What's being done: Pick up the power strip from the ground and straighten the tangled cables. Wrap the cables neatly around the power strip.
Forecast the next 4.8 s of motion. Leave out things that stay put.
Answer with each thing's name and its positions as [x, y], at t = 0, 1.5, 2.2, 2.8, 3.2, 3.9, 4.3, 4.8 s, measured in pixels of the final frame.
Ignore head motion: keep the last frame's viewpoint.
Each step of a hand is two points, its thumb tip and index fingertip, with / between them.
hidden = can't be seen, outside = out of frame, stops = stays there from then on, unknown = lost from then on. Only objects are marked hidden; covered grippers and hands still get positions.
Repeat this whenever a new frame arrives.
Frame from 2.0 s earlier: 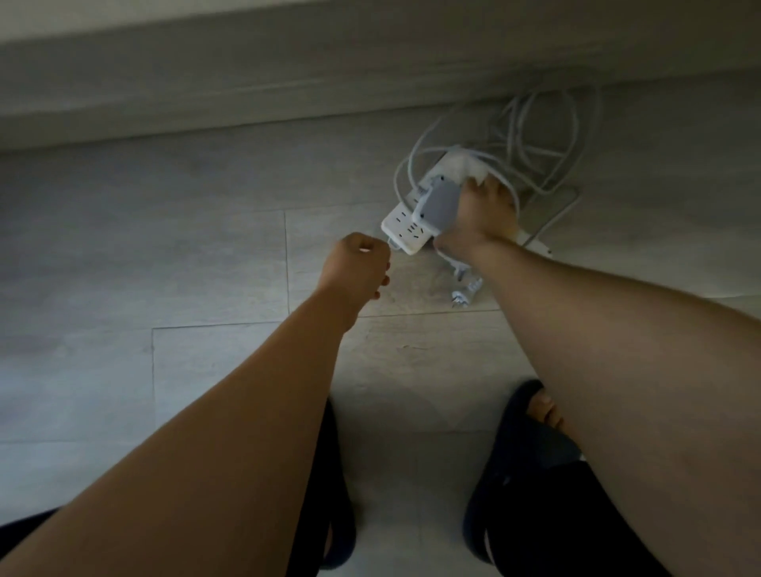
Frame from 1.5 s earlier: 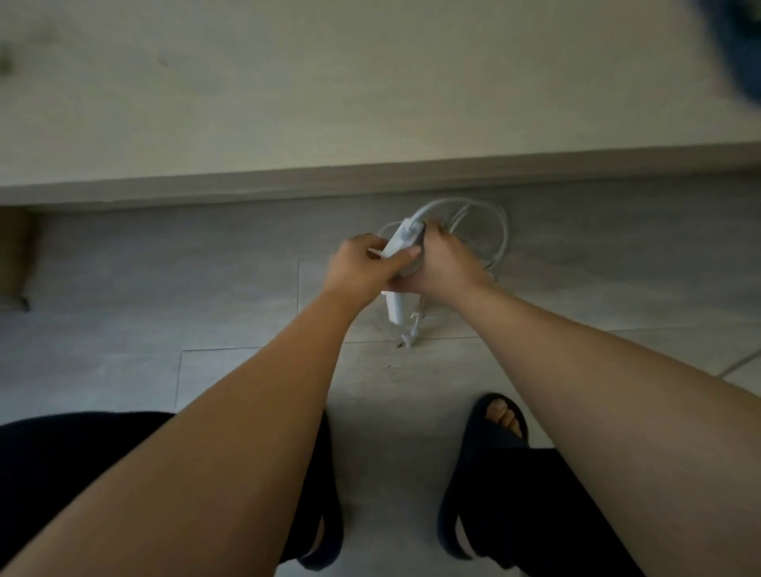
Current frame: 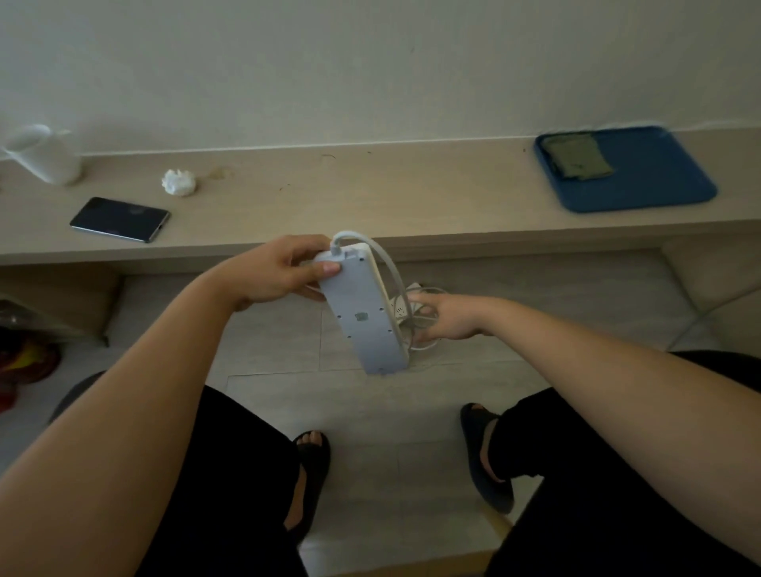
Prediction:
long white power strip with cord: [365, 314] [371, 257] [318, 277] [277, 313] [328, 327] [306, 279] [315, 298] [348, 313]
left hand: [339, 264]/[342, 266] [358, 224]/[349, 212] [298, 164]/[343, 204] [327, 243]/[312, 250] [377, 274]/[373, 266] [295, 183]/[320, 205] [340, 230]/[328, 233] [354, 232]/[346, 247]
right hand: [411, 340]/[408, 297] [394, 186]/[392, 206] [333, 351]/[319, 315] [413, 261]/[424, 272] [406, 189]/[396, 208] [411, 320]/[416, 328] [432, 200]/[420, 213] [393, 263]/[398, 271]

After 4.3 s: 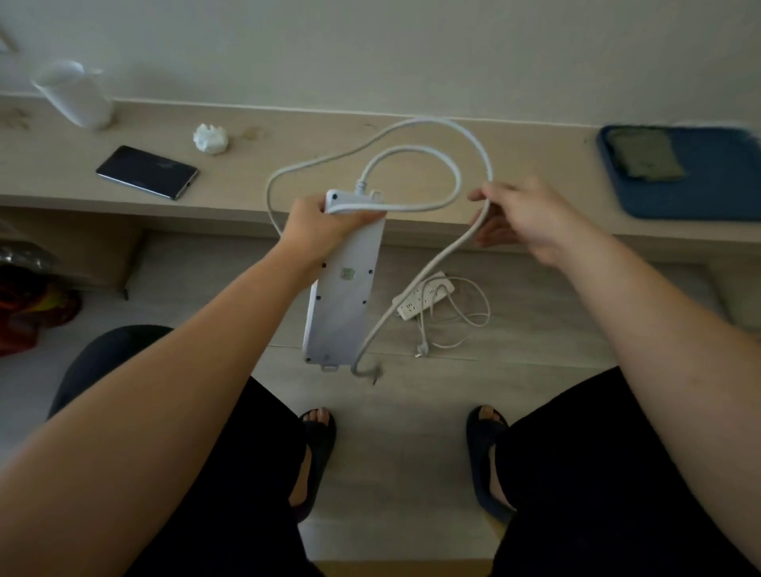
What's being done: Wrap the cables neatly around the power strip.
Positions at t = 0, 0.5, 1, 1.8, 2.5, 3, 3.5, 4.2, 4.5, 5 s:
long white power strip with cord: [345, 281] [377, 301] [422, 281] [451, 249] [398, 242] [395, 217] [406, 222] [321, 158] [342, 195] [395, 235]
left hand: [382, 209]/[367, 212] [397, 214]/[384, 229] [382, 198]/[366, 231] [433, 199]/[418, 217] [401, 216]/[383, 239] [390, 187]/[384, 211] [416, 233]/[398, 210] [304, 150]/[334, 155] [338, 181]/[355, 193] [394, 215]/[388, 224]
right hand: [484, 187]/[468, 200] [432, 252]/[435, 261] [429, 227]/[434, 235] [465, 194]/[472, 196] [485, 163]/[442, 190] [412, 204]/[403, 224] [405, 195]/[412, 205] [395, 325]/[400, 365] [441, 229]/[432, 219] [428, 213]/[415, 208]

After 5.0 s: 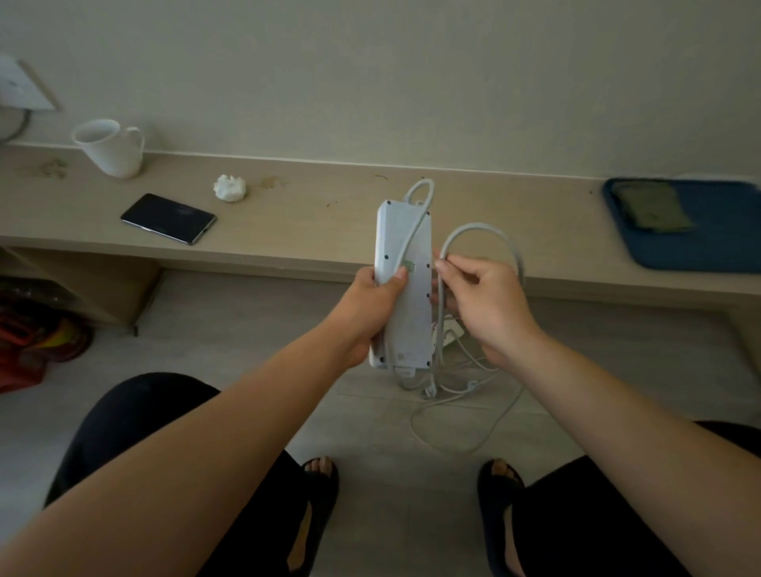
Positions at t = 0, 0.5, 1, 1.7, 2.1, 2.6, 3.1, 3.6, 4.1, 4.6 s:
long white power strip with cord: [404, 285] [428, 310] [393, 253] [385, 255] [402, 275] [411, 284] [409, 262] [420, 304] [421, 282] [418, 276]
left hand: [404, 266]/[397, 273] [454, 317]/[418, 290] [381, 262]/[390, 245] [380, 265]/[376, 241] [393, 277]/[367, 233] [431, 260]/[378, 240] [414, 250]/[404, 239] [422, 312]/[400, 276] [425, 277]/[399, 217] [426, 282]/[395, 217]
right hand: [438, 265]/[425, 261] [424, 266]/[428, 269] [474, 261]/[472, 263] [470, 253]/[458, 257] [446, 263]/[442, 255] [429, 267]/[413, 263] [432, 244]/[424, 232] [379, 264]/[406, 280] [472, 218]/[450, 236] [478, 204]/[466, 213]

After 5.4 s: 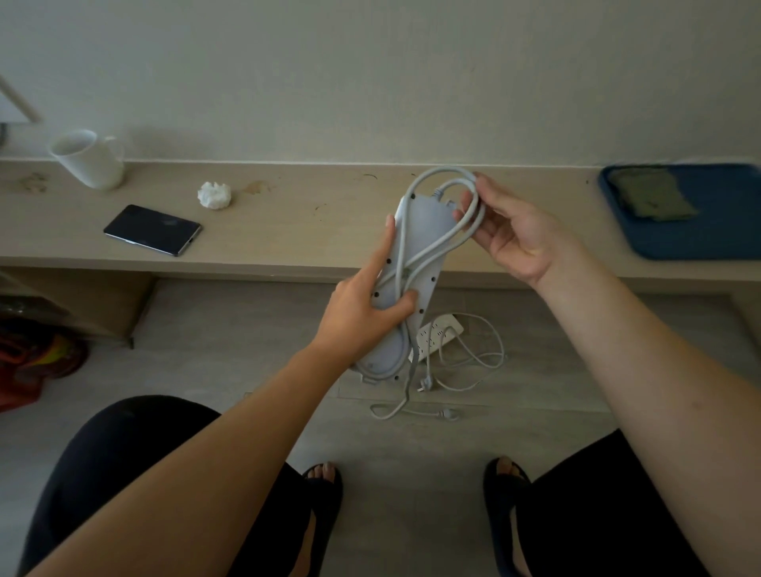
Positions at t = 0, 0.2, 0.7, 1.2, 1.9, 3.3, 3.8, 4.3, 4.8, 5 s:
long white power strip with cord: [408, 285] [408, 290] [412, 296] [353, 249] [359, 277] [360, 249] [378, 294] [393, 292] [399, 299] [397, 299]
left hand: [415, 294]/[387, 214] [416, 293]/[393, 215] [414, 291]/[397, 214] [347, 243]/[301, 211] [353, 260]/[321, 216] [351, 247]/[351, 216] [381, 290]/[340, 230] [408, 311]/[370, 230] [412, 308]/[385, 242] [415, 304]/[379, 241]
right hand: [476, 187]/[464, 185] [479, 187]/[462, 185] [465, 200]/[461, 204] [429, 276]/[439, 325] [401, 270]/[399, 236] [449, 261]/[450, 282] [438, 257]/[431, 258] [417, 268]/[404, 270] [430, 250]/[418, 246] [425, 247]/[412, 246]

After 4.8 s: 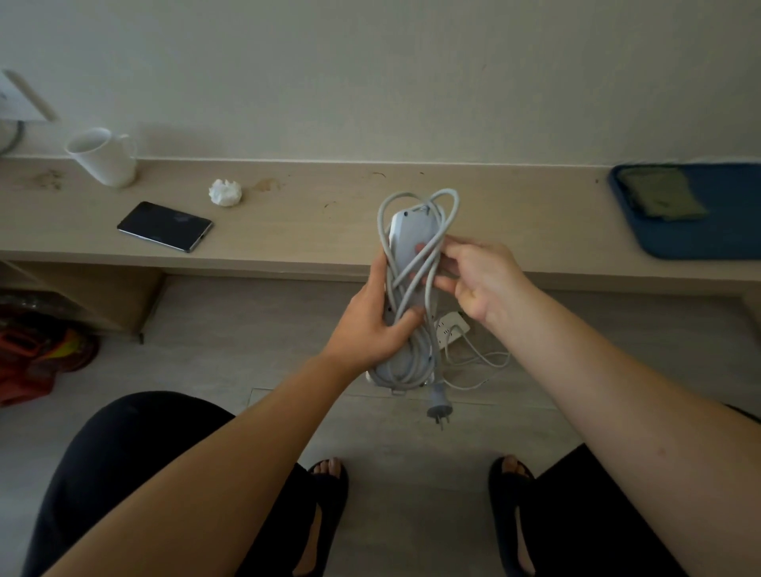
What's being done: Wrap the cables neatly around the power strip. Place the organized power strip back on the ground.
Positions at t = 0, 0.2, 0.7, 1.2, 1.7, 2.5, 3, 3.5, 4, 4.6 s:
long white power strip with cord: [408, 295] [408, 297] [409, 295] [453, 323] [602, 383] [562, 322] [592, 326] [592, 314] [589, 309] [589, 309]
left hand: [421, 305]/[395, 239] [425, 300]/[390, 238] [418, 307]/[389, 247] [445, 321]/[416, 272] [545, 369]/[537, 350] [540, 342]/[530, 323] [559, 345]/[564, 302] [547, 318]/[550, 295] [518, 311]/[557, 286] [532, 310]/[547, 299]
right hand: [440, 247]/[427, 243] [434, 244]/[421, 243] [428, 240]/[422, 238] [453, 298]/[446, 309] [550, 364]/[547, 365] [545, 331]/[536, 324] [573, 314]/[574, 331] [574, 303]/[573, 319] [550, 323]/[569, 309] [545, 325]/[567, 308]

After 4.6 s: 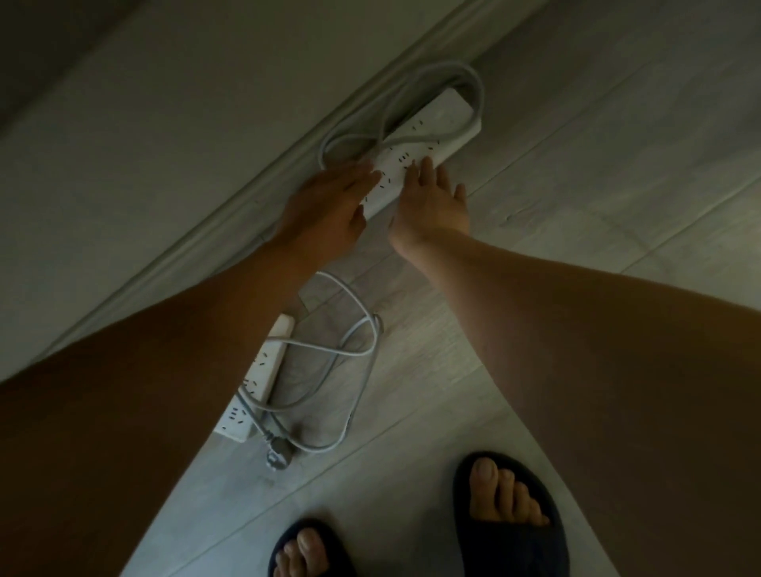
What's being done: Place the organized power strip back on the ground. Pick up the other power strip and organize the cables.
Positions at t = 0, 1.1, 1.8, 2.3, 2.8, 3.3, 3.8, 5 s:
long white power strip with cord: [407, 157] [355, 191] stops
left hand: [357, 211]/[368, 168] [288, 411]/[253, 388] outside unknown
right hand: [399, 216]/[416, 156] [292, 359]/[299, 333] outside unknown

